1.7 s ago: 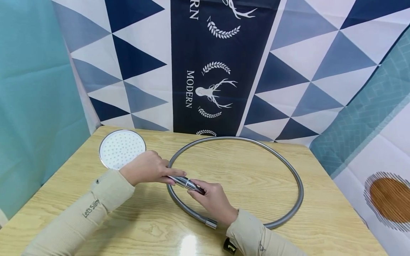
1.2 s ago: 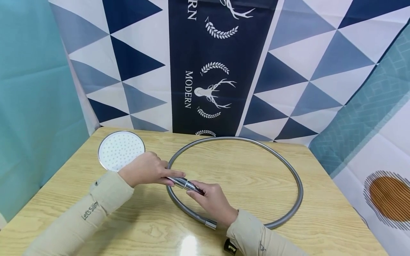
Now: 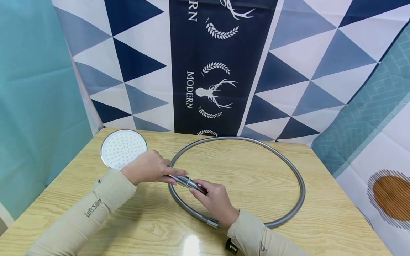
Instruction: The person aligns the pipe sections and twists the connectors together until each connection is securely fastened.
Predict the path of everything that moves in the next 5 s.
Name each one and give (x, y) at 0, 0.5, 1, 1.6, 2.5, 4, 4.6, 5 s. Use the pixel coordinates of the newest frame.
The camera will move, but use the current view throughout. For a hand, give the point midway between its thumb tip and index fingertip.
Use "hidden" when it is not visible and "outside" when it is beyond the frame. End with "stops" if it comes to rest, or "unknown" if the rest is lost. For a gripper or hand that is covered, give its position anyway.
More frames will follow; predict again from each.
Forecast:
chrome shower head with white face: (133, 155) (134, 154) (134, 154) (133, 154) (133, 155) (199, 151) (203, 162) (205, 161)
gray flexible shower hose: (283, 157) (285, 158) (284, 157) (283, 157) (283, 156) (293, 158) stops
left hand: (188, 179) (189, 179) (188, 178) (188, 178) (187, 179) (233, 176) (235, 182) (235, 182)
right hand: (197, 187) (198, 187) (197, 185) (197, 186) (196, 187) (244, 185) (246, 190) (246, 192)

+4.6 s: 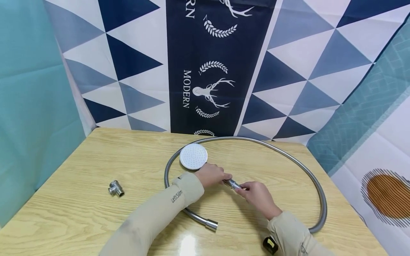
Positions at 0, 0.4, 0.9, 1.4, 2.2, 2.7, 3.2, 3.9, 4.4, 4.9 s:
left hand: (233, 183) (232, 182) (231, 184) (231, 184) (168, 175) (129, 182) (124, 187) (124, 192) (119, 195) (118, 196)
right hand: (244, 191) (244, 193) (243, 195) (242, 197) (222, 196) (219, 209) (207, 223) (208, 228) (194, 222) (176, 211)

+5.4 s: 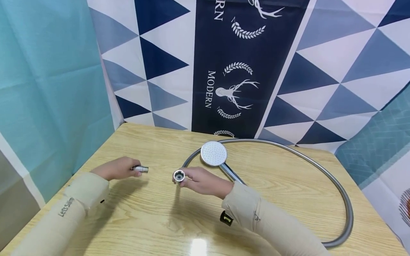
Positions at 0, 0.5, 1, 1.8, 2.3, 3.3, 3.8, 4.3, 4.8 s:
small metal angle valve: (139, 169) (138, 145) (146, 151) (154, 167) (155, 170) (154, 176) (152, 173) (154, 172) (156, 172)
left hand: (147, 175) (148, 151) (156, 157) (163, 171) (163, 175) (164, 181) (162, 181) (164, 178) (166, 178)
right hand: (184, 183) (176, 166) (174, 173) (175, 179) (173, 181) (172, 185) (173, 184) stops

